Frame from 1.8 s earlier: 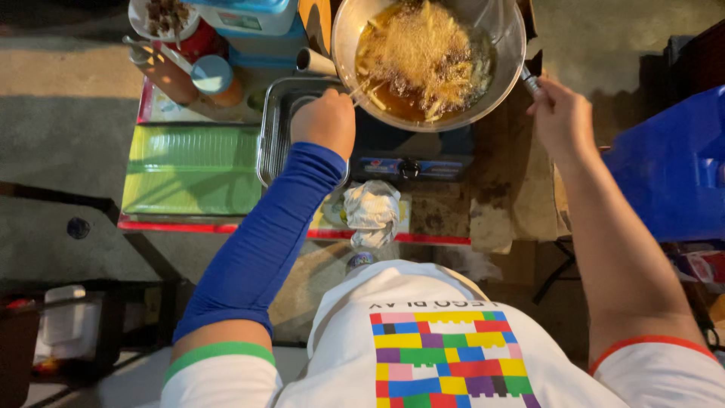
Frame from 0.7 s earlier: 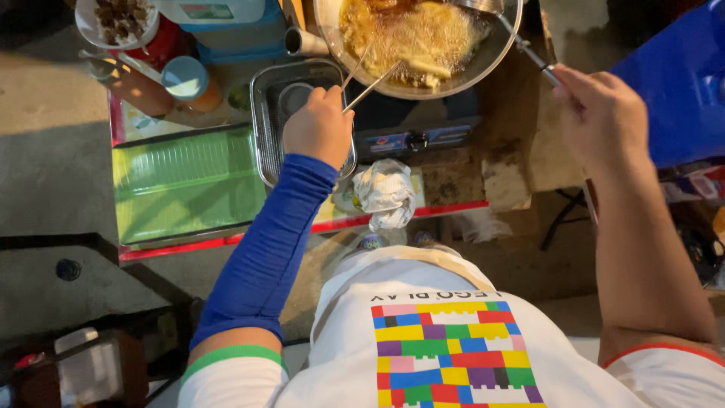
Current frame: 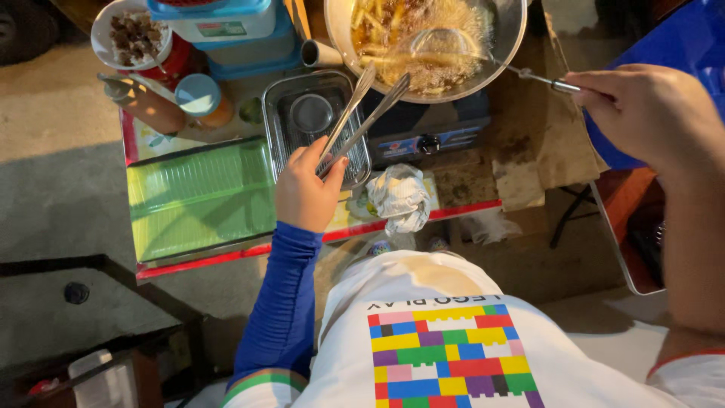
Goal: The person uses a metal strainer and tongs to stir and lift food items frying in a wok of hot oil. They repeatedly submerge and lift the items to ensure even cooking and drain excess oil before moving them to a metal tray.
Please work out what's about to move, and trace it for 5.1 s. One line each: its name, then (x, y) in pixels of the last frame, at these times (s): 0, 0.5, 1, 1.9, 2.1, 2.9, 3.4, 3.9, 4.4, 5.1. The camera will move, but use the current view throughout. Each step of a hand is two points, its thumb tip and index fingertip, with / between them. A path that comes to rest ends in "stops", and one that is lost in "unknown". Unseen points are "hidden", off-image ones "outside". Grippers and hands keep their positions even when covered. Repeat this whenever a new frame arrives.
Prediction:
metal tongs: (353, 121) (349, 121) (344, 122) (341, 140) (342, 139) (341, 139) (340, 139) (338, 139) (335, 136) (345, 83)
long-handled wire spider strainer: (489, 59) outside (473, 15) (449, 17) (440, 28) (396, 61) (443, 23) (429, 50) (433, 36) (430, 51)
batch of french fries: (413, 43) (399, 39) (391, 34) (374, 56) (370, 55) (370, 55) (366, 56) (365, 58) (366, 55) (365, 65)
left hand: (344, 160)/(325, 137) (341, 157)/(323, 135) (345, 158)/(323, 138) (342, 174)/(318, 157) (343, 174)/(320, 158) (342, 174)/(317, 158) (342, 172)/(317, 155) (340, 171)/(316, 155) (339, 171)/(314, 155) (349, 101)/(333, 85)
right hand: (578, 94)/(573, 75) (559, 52)/(553, 31) (512, 66)/(507, 53) (511, 62)/(500, 47) (505, 74)/(493, 52) (465, 95)/(454, 80) (498, 73)/(491, 54) (491, 86)/(482, 69) (500, 80)/(494, 65) (486, 117)/(483, 94)

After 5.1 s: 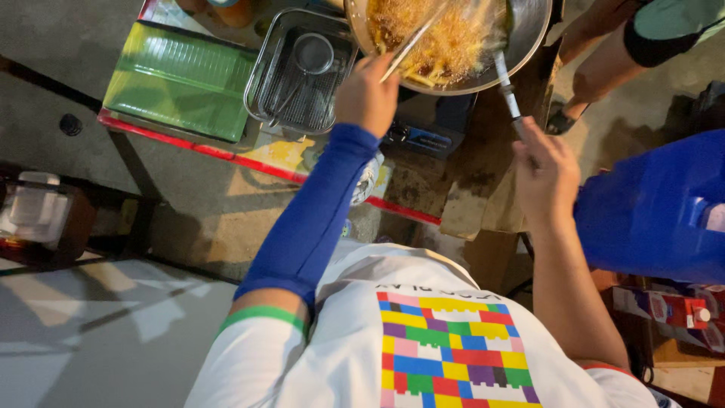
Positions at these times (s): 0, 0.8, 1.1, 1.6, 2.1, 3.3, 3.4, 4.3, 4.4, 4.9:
metal tongs: (401, 52) (411, 50) (422, 53) (301, 86) (310, 101) (348, 76) stops
long-handled wire spider strainer: (498, 54) (502, 52) (506, 55) (517, 69) (377, 99) (373, 88) stops
batch of french fries: (431, 40) (430, 43) (442, 40) (492, 10) stops
left hand: (397, 71)/(389, 48) (412, 61)/(404, 40) (423, 68)/(417, 44) (298, 129)/(281, 108) (312, 125)/(301, 104) (276, 152)/(274, 150) (276, 154)/(273, 152) (297, 164)/(295, 165) (305, 162)/(296, 172) (322, 167)/(318, 171)
right hand: (519, 144)/(526, 120) (536, 146)/(542, 122) (522, 151)/(533, 131) (519, 202)/(534, 180) (396, 181)/(394, 152) (368, 259)/(373, 258) (374, 266)/(378, 265) (393, 281)/(393, 281) (390, 280)/(392, 284) (396, 272)/(399, 274)

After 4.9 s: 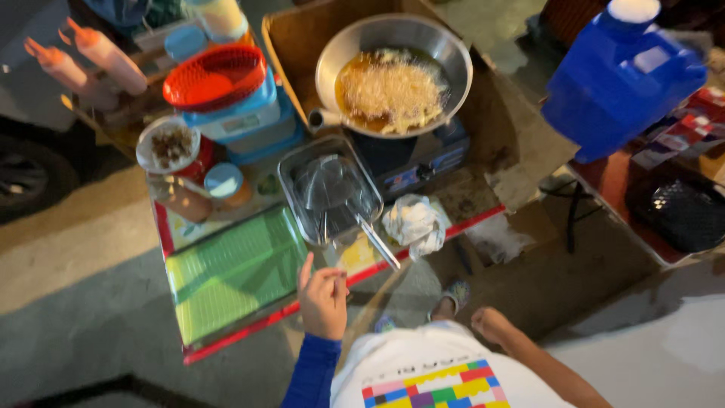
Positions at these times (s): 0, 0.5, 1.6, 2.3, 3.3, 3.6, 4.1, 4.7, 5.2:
metal tongs: (324, 206) (324, 206) (296, 219) (298, 218) (353, 168) (347, 153) (348, 152) (335, 115) (327, 122)
long-handled wire spider strainer: (346, 204) (346, 204) (314, 221) (330, 215) (458, 56) (453, 72) (457, 63) (418, 74) (451, 55)
left hand: (344, 273)/(342, 279) (363, 272)/(364, 274) (317, 240)/(295, 235) (295, 243)/(287, 247) (344, 207)/(331, 202) (348, 168)/(334, 181) (349, 162)/(337, 176) (332, 142)/(315, 154) (322, 145)/(309, 160)
right hand: (455, 318)/(458, 318) (456, 328)/(458, 325) (359, 264)/(359, 238) (421, 266)/(424, 244) (494, 104)/(492, 92) (492, 113)/(484, 108) (496, 96)/(492, 79) (465, 98)/(455, 84) (530, 83)/(521, 64)

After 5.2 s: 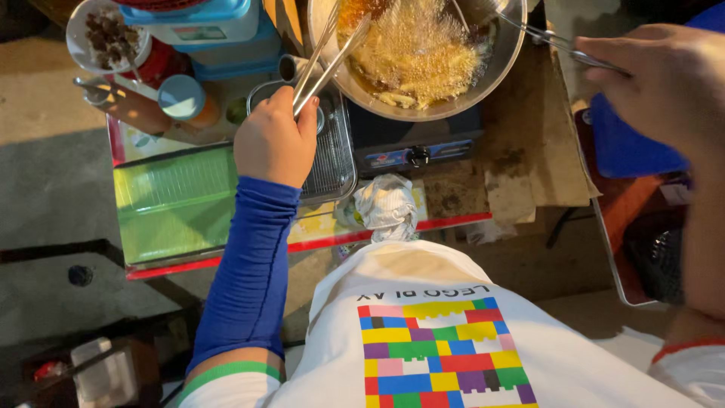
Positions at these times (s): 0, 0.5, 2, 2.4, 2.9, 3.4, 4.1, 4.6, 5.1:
metal tongs: (317, 76) (320, 85) (353, 79) (359, 75) (351, 90) (326, 84) (324, 86) (337, 93) (342, 97)
long-handled wire spider strainer: (498, 16) (524, 52) (477, 56) (472, 50) (501, 9) (455, 47) (503, 27) (535, 63) (505, 49)
batch of french fries: (415, 54) (394, 55) (402, 57) (405, 58) (405, 54) (405, 54) (429, 57) (421, 57) (405, 43)
left hand: (313, 98)/(295, 112) (321, 101)/(300, 114) (351, 94)/(351, 97) (350, 95)/(350, 98) (358, 105)/(341, 113) (331, 101)/(306, 113) (320, 109)/(299, 121) (335, 112)/(312, 124) (342, 121)/(319, 131)
right hand: (587, 72)/(585, 43) (638, 69)/(622, 45) (524, 107)/(516, 95) (539, 110)/(532, 93) (546, 73)/(549, 49) (481, 78)/(479, 54) (583, 80)/(583, 59) (638, 79)/(624, 61) (584, 88)/(580, 65)

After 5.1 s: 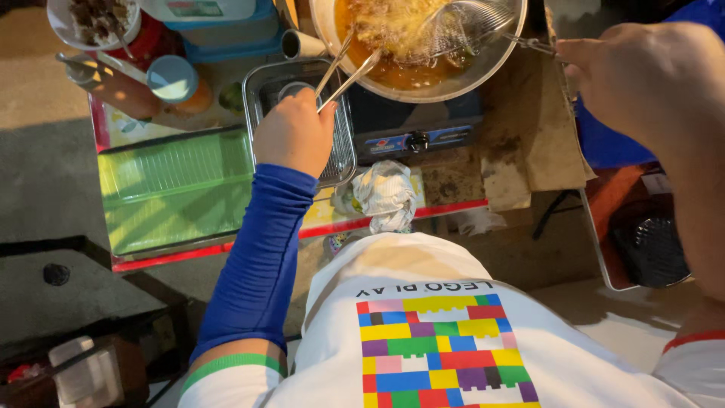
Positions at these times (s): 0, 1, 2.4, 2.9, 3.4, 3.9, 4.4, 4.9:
metal tongs: (335, 79) (359, 65) (356, 61) (364, 65) (377, 63) (353, 54) (348, 63) (372, 56)
long-handled wire spider strainer: (502, 34) (478, 12) (465, 19) (509, 6) (476, 28) (483, 13) (470, 5) (451, 42)
batch of french fries: (401, 25) (396, 9) (395, 23) (410, 22) (409, 21) (404, 23) (392, 26) (403, 22)
left hand: (335, 104)/(311, 115) (358, 82)/(341, 89) (359, 74)/(341, 83) (362, 76)/(343, 82) (379, 73)/(362, 80) (355, 69)/(336, 79) (345, 73)/(335, 76) (364, 70)/(348, 81)
right hand: (580, 75)/(577, 51) (508, 78)/(505, 62) (516, 97)/(515, 71) (524, 84)/(532, 61) (509, 105)/(508, 87) (518, 96)/(523, 67) (497, 63)/(496, 49) (484, 118)/(486, 94)

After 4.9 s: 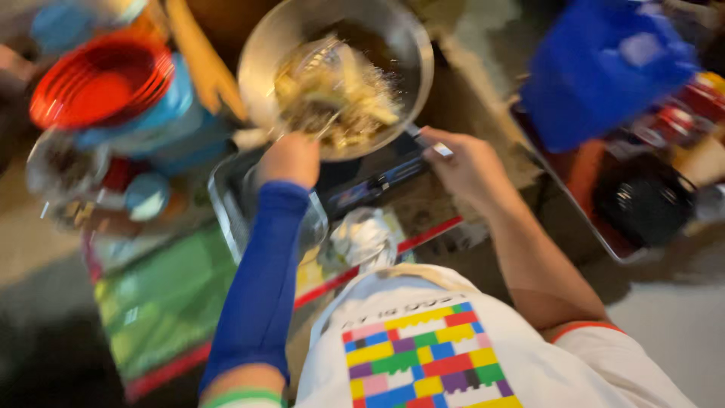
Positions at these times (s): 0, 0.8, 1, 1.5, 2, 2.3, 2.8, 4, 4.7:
metal tongs: (318, 129) (306, 144) (310, 139) (314, 138) (303, 154) (271, 170) (262, 181) (284, 148) (253, 168)
long-handled wire spider strainer: (379, 104) (378, 116) (379, 121) (385, 118) (396, 89) (407, 81) (370, 91) (350, 85) (351, 49)
batch of french fries: (338, 93) (338, 92) (338, 92) (338, 92) (338, 92) (319, 95) (296, 97) (303, 104) (306, 109)
left hand: (315, 143)/(304, 155) (304, 160)/(291, 174) (312, 154)/(301, 159) (315, 156)/(304, 162) (305, 171)/(289, 182) (277, 182)/(263, 196) (269, 187)/(254, 201) (286, 153)/(280, 160) (263, 173)/(248, 186)
right hand: (428, 158)/(424, 137) (429, 180)/(422, 159) (430, 184)/(423, 164) (437, 179)/(432, 159) (471, 143)/(461, 119) (508, 95)/(498, 79) (459, 90)/(442, 76) (417, 109)/(406, 96) (395, 74)/(389, 56)

